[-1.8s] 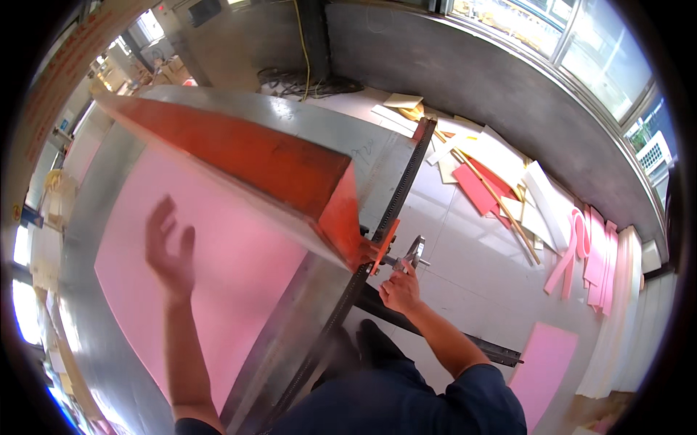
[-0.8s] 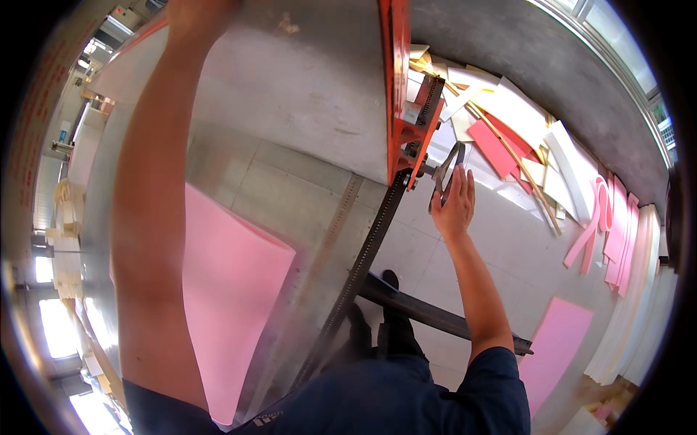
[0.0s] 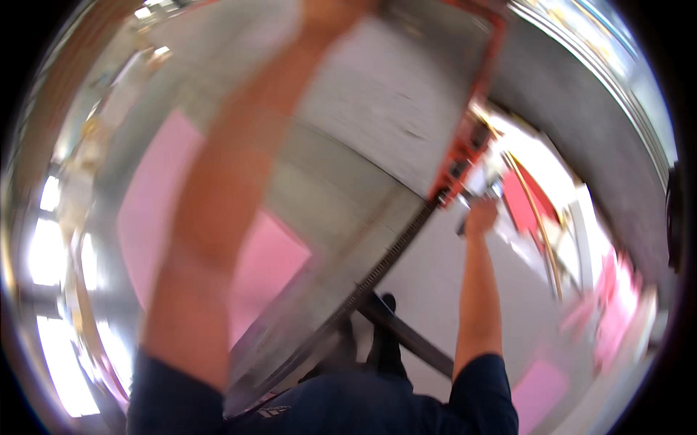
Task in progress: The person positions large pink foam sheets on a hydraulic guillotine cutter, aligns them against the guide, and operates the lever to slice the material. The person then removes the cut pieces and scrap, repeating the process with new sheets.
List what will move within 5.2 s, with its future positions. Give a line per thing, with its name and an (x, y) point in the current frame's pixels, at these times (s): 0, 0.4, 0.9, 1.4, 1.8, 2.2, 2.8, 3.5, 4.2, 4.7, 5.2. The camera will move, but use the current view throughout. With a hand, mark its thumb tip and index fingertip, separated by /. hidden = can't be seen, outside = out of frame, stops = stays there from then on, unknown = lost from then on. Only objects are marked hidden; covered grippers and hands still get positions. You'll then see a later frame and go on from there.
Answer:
large pink foam sheet: (180, 217) (180, 217) (164, 308) (176, 305) (156, 285) (192, 253) (217, 242) (221, 242) (218, 242) (215, 276) (206, 275)
left hand: outside (282, 289)/(291, 286) (205, 381)/(207, 375) (236, 414)/(243, 412) (210, 397)/(210, 387) (205, 356)/(210, 353) (202, 356)/(206, 353) (204, 359)/(207, 354) (229, 349)/(231, 347) (245, 355)/(248, 355) (222, 355)/(229, 361)
right hand: (487, 198)/(490, 203) (505, 220)/(513, 221) (295, 210)/(297, 213) (235, 268)/(246, 265) (200, 249)/(210, 231) (303, 239)/(317, 234) (331, 236)/(340, 234) (342, 240)/(352, 235) (348, 236)/(358, 233) (357, 220)/(365, 223) (361, 212)/(368, 214)

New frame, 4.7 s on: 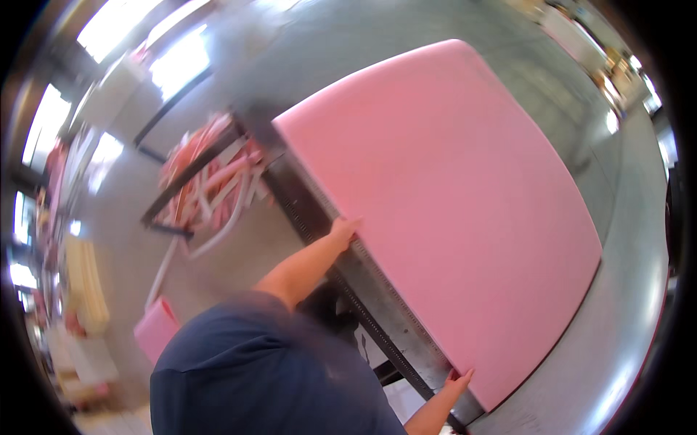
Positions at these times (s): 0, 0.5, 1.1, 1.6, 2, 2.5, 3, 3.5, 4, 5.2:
large pink foam sheet: (463, 207) (467, 196) (456, 190) (457, 178) (460, 155) (378, 59) (288, 55) (279, 52) (269, 48) (272, 49)
left hand: (358, 219)/(355, 218) (372, 207)/(357, 206) (366, 216)/(349, 215) (388, 231)/(380, 231) (443, 94)/(443, 95) outside (189, 117)/(199, 118) (192, 118)/(197, 119) (231, 77)/(230, 86) (232, 73)/(233, 79)
right hand: (477, 367)/(470, 366) (480, 366)/(474, 366) (481, 364)/(475, 363) (518, 354)/(517, 348) (628, 334)/(633, 323) (538, 254)/(573, 235) (262, 6)/outside (239, 74)/(251, 59) (264, 130)/(281, 104) (267, 133)/(283, 108)

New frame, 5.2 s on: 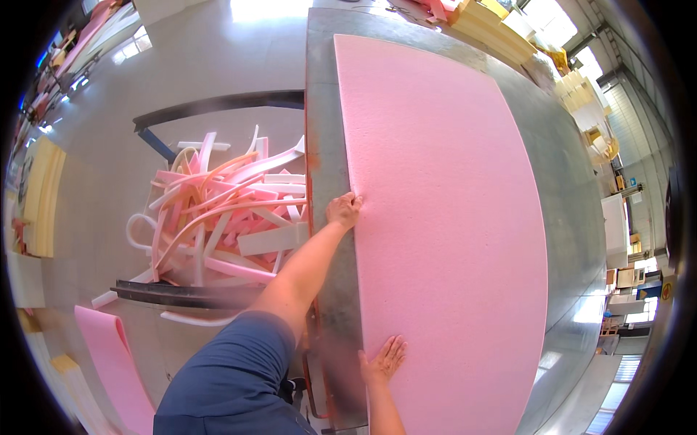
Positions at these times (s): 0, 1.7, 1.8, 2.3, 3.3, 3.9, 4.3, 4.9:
large pink foam sheet: (452, 272) outside outside outside outside (443, 319) stops
left hand: (360, 198)/(354, 204) (371, 410)/(397, 402) (374, 419)/(399, 410) outside outside outside unknown
right hand: (360, 354)/(396, 338) outside outside outside outside outside stops

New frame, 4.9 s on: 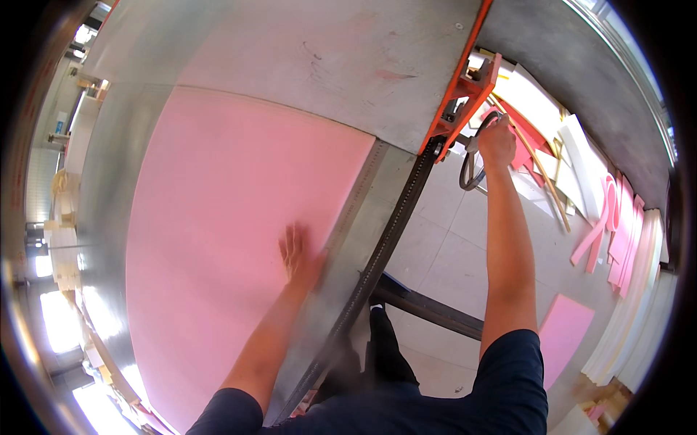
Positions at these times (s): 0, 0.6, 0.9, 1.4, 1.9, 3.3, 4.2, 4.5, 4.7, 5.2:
large pink foam sheet: (223, 245) (223, 245) (223, 245) (223, 245) (223, 245) (223, 245) (223, 245) (199, 369) (198, 375) (189, 379)
metal handwheel: (478, 151) (485, 147) (493, 132) stops
sliding metal cutting table: (136, 212) (136, 212) (136, 212) (136, 212) (154, 341) (129, 323) (160, 316) (162, 343) (161, 348) (148, 380)
left hand: (324, 254)/(305, 227) (310, 303)/(287, 284) (293, 370)/(276, 357) (274, 380)/(257, 378) (244, 394)/(233, 396) (245, 398)/(234, 399) (254, 393)/(245, 392) (246, 403)/(237, 404) (246, 405)/(238, 406) (249, 419)/(242, 418)
right hand: (494, 124)/(505, 118) (500, 111)/(520, 109) (352, 246)/(357, 226) (278, 352)/(259, 344) (262, 355)/(249, 343) (262, 371)/(249, 360) (265, 366)/(253, 356) (262, 369)/(246, 360) (263, 370)/(247, 361) unknown

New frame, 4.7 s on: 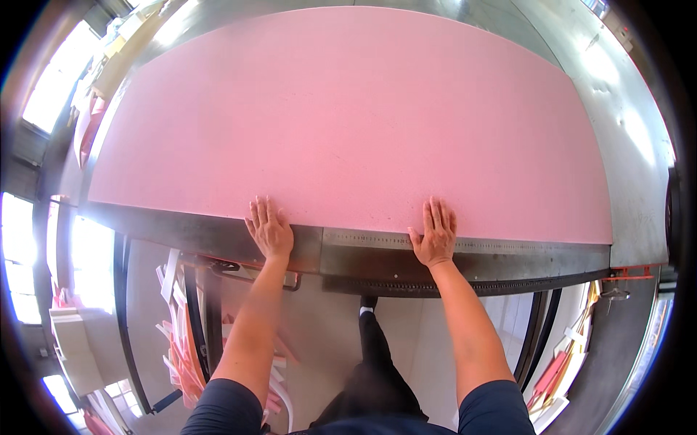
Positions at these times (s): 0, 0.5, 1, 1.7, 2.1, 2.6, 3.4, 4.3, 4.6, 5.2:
large pink foam sheet: (348, 120) (307, 91) (214, 136) hidden hidden outside (336, 342) (382, 302) (392, 322) (622, 203)
sliding metal cutting table: (348, 60) (332, 30) (327, 23) (320, 18) (311, 30) (319, 61) (333, 88) (347, 76) (340, 61) (387, 39)
left hand: (280, 211)/(267, 197) (251, 224)/(245, 210) (236, 250)/(228, 234) (246, 290)/(237, 274) (244, 315)/(234, 300) (244, 332)/(234, 318) (238, 311)/(229, 296) (235, 292)/(220, 276) (237, 286)/(220, 269) (242, 276)/(225, 258)

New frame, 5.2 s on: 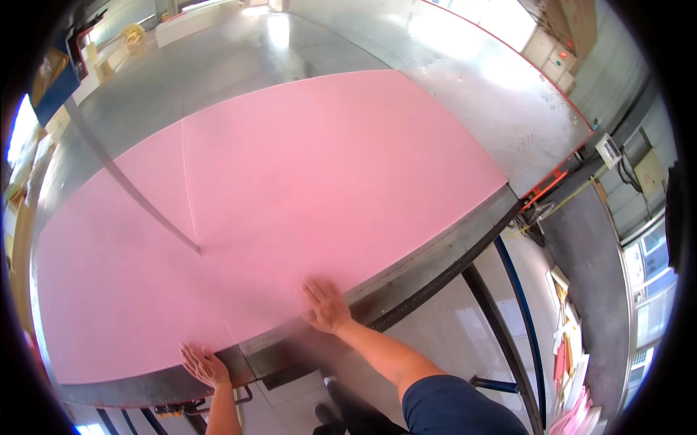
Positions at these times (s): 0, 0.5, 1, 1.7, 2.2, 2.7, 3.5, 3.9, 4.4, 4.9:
large pink foam sheet: (256, 212) (250, 162) (134, 110) (36, 197) (45, 304) hidden hidden hidden (470, 343) (501, 379)
sliding metal cutting table: (212, 147) (229, 145) (204, 139) (187, 154) (176, 189) (186, 204) stops
left hand: (202, 350)/(186, 344) (205, 332)/(189, 325) (209, 323)/(190, 313) (216, 352)/(192, 342) (235, 395)/(211, 386) (153, 407)/(158, 419) (122, 428)/outside outside/(211, 430) (289, 419)/(267, 414) (278, 434)/(267, 426)
right hand: (304, 313)/(305, 284) (302, 301)/(303, 277) (307, 291)/(310, 272) (310, 320)/(315, 298) (333, 364)/(338, 340) (305, 355)/(309, 338) (198, 380)/(195, 362) outside/(235, 420) (441, 432)/(458, 418) (390, 411)/(412, 379)

